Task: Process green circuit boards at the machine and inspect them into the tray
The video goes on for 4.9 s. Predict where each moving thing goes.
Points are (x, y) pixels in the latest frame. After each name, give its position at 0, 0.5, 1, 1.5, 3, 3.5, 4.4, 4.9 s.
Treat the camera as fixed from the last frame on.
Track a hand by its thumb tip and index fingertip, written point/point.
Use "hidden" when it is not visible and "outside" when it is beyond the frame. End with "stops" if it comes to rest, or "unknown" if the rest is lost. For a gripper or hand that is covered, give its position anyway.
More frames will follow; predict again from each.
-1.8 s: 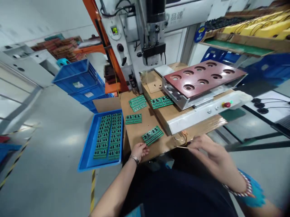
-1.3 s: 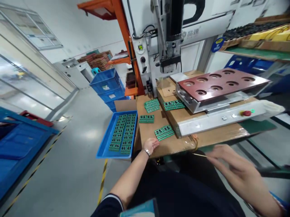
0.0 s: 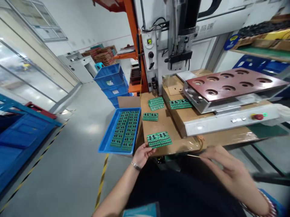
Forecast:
green circuit board: (159, 140) (182, 160) (187, 166) (187, 167) (188, 169) stops
thin wooden stick: (195, 157) (186, 162) (187, 164) (188, 162) (190, 163) (190, 160) (192, 161) (189, 163)
left hand: (150, 143)/(152, 141) (169, 176)/(168, 164) (175, 182)/(175, 171) (175, 183)/(176, 173) (177, 186)/(177, 174) stops
right hand: (205, 161)/(201, 160) (201, 169)/(192, 165) (202, 170)/(192, 166) (204, 168)/(194, 166) (206, 169)/(197, 167) (205, 167)/(196, 165) (209, 169)/(198, 167) (205, 168)/(196, 168)

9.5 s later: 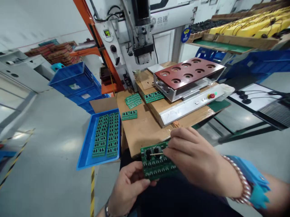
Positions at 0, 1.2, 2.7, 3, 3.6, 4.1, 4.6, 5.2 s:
thin wooden stick: (159, 154) (160, 156) (167, 147) (168, 147) (168, 147) (169, 150) (167, 152) (168, 152)
right hand: (171, 159)/(167, 159) (173, 160)/(167, 159) (180, 149)/(173, 152) (182, 148)/(176, 153) (181, 148)/(175, 152) (183, 151)/(178, 156) (180, 154)/(173, 156) (182, 155)/(173, 155)

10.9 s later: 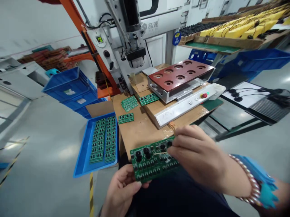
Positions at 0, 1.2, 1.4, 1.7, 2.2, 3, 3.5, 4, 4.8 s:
thin wooden stick: (163, 153) (170, 145) (171, 144) (173, 145) (173, 144) (171, 145) (172, 147) (170, 145) (170, 148)
left hand: (142, 182)/(141, 170) (140, 182)/(139, 170) (139, 182)/(139, 170) (138, 181)/(139, 168) stops
right hand: (178, 154)/(170, 155) (184, 147)/(178, 150) (185, 146)/(178, 149) (187, 146)/(179, 149) (188, 146)/(181, 148) (186, 147)/(179, 149) (187, 150)/(180, 153) (185, 147)/(178, 150) (185, 150)/(180, 154)

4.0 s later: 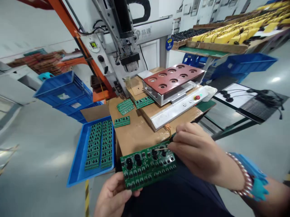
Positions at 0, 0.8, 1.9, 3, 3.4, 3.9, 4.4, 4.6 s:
right hand: (177, 150)/(171, 153) (178, 153)/(172, 157) (179, 151)/(173, 153) (177, 154)/(169, 155) (177, 154)/(169, 155) (181, 155)/(171, 156) stops

